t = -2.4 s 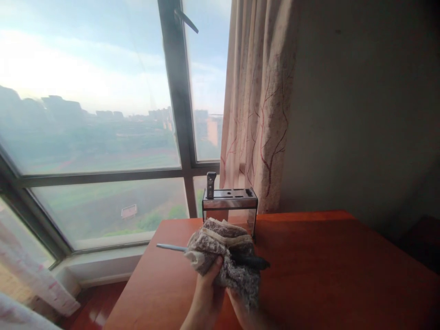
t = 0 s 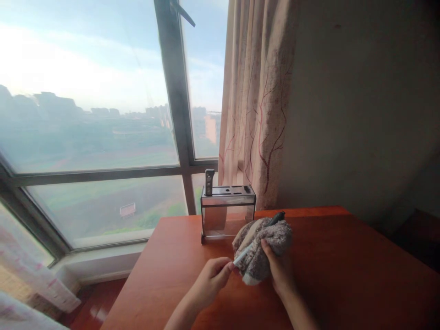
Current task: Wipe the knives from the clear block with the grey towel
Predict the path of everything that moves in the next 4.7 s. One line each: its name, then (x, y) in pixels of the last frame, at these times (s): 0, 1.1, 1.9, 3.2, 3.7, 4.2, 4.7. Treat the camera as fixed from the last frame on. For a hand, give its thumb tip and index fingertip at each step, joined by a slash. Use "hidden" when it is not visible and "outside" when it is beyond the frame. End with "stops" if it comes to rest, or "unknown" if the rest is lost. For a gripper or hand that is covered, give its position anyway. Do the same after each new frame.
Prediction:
grey towel: (263, 247) (260, 265) (259, 252) (254, 263) (256, 253) (263, 249) (258, 251)
left hand: (235, 262)/(236, 278) (231, 263)/(233, 280) (235, 264)/(230, 280) (231, 260)/(228, 273) (231, 257)/(227, 272) (234, 257)/(232, 273) (235, 262)/(232, 277)
right hand: (262, 241)/(265, 236) (268, 246)/(261, 248) (261, 243)/(263, 236) (265, 249)/(258, 246) (255, 245)/(256, 241) (256, 250)/(263, 250) (265, 245)/(261, 238)

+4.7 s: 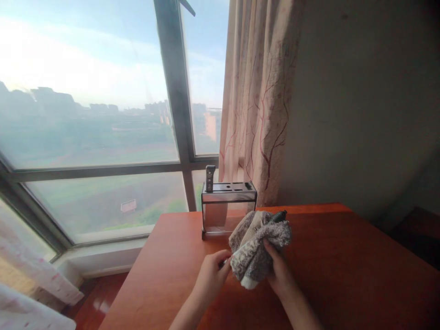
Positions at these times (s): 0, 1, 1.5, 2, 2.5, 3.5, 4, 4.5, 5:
grey towel: (258, 247) (268, 239) stops
honing steel with black handle: (252, 241) (252, 245) (243, 235) (249, 238) (254, 245) (261, 252) (254, 249) (251, 246) (257, 248)
left hand: (236, 258)/(232, 272) (236, 259)/(230, 273) (226, 250)/(225, 259) (231, 253)/(229, 265) (234, 256)/(231, 268) (244, 265)/(244, 283) (237, 261)/(236, 263) (232, 260)/(234, 254) (239, 260)/(242, 277)
right hand: (265, 241)/(261, 234) (277, 238)/(270, 230) (279, 238)/(273, 231) (287, 238)/(278, 231) (287, 240)/(277, 231) (281, 236)/(270, 228) (276, 231)/(272, 224) (272, 234)/(276, 229) (275, 235)/(275, 226)

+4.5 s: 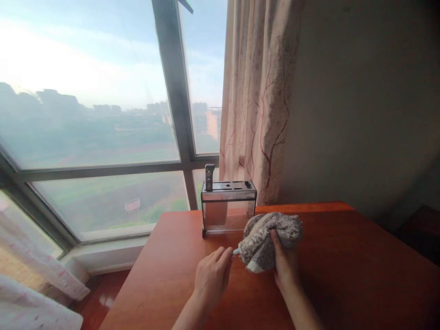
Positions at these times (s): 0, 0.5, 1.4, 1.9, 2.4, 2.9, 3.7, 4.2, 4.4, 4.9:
grey towel: (268, 239) (270, 239) (267, 239) (272, 241) (280, 243) (273, 238) (283, 241) (280, 235) (277, 238) (282, 237)
honing steel with black handle: (250, 245) (256, 247) (246, 240) (254, 249) (259, 258) (237, 242) (246, 255) (238, 244) (231, 243) (243, 248)
left hand: (231, 258)/(234, 252) (238, 259)/(241, 275) (227, 253)/(232, 246) (238, 260)/(238, 265) (244, 266)/(243, 285) (224, 249)/(224, 247) (231, 259)/(233, 276) (224, 251)/(225, 250) (218, 250)/(222, 244) (228, 255)/(228, 263)
right hand: (271, 233)/(276, 228) (275, 234)/(275, 225) (269, 232)/(272, 228) (283, 233)/(274, 226) (294, 239)/(283, 228) (275, 230)/(276, 225) (293, 234)/(282, 226) (285, 228)/(284, 224) (279, 228)/(281, 224) (289, 230)/(286, 224)

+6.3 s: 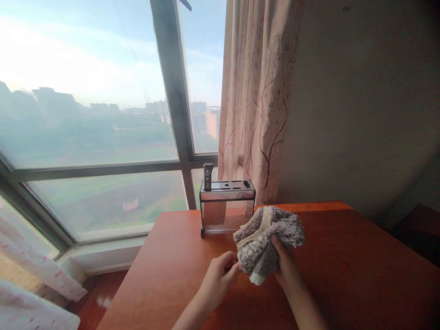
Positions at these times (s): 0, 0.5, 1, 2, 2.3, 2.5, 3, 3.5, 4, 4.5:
grey towel: (266, 241) (266, 242) (266, 251) (263, 251) (262, 251) (259, 248) (271, 241) (269, 241) (255, 254) (261, 250)
honing steel with black handle: (256, 249) (255, 254) (249, 270) (254, 260) (250, 253) (252, 254) (261, 251) (263, 243) (261, 237) (267, 242)
left hand: (244, 264)/(240, 272) (242, 263)/(242, 278) (244, 266)/(245, 292) (243, 264)/(248, 288) (242, 262)/(241, 276) (246, 259)/(244, 276) (249, 285)/(246, 291) (248, 278)/(245, 294) (243, 274)/(245, 282) (241, 288)/(246, 294)

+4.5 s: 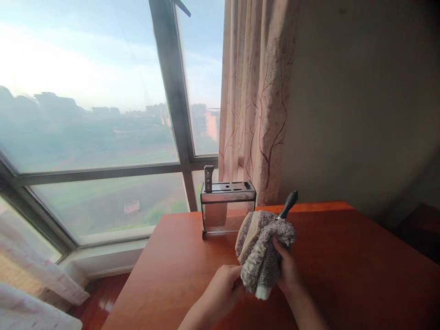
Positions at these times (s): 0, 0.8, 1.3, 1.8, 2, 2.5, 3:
grey towel: (263, 251) (265, 249) (262, 259) (269, 256) (272, 256) (267, 253) (266, 256)
honing steel with black handle: (268, 243) (273, 240) (270, 240) (277, 245) (280, 242) (278, 238) (276, 239)
left hand: (243, 289)/(248, 295) (244, 285)/(253, 286) (252, 287)/(252, 287) (259, 298)/(258, 301) (258, 290)/(261, 301) (247, 281)/(248, 282) (249, 292)/(250, 305)
right hand: (272, 237)/(269, 233) (282, 232)/(269, 230) (270, 235)/(259, 243) (283, 233)/(268, 235) (286, 236)/(270, 238) (277, 236)/(274, 233) (278, 237)/(273, 235)

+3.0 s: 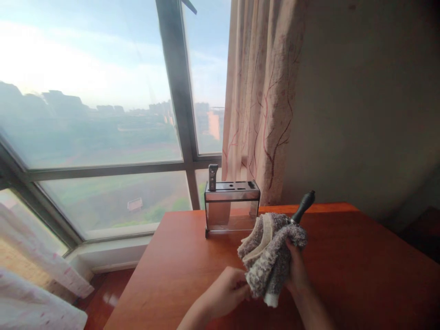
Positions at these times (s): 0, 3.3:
grey towel: (269, 256) (253, 275)
honing steel with black handle: (280, 239) (254, 244)
left hand: (252, 292)/(253, 304) (264, 223)/(255, 211)
right hand: (282, 237)/(276, 235) (254, 260)/(248, 238)

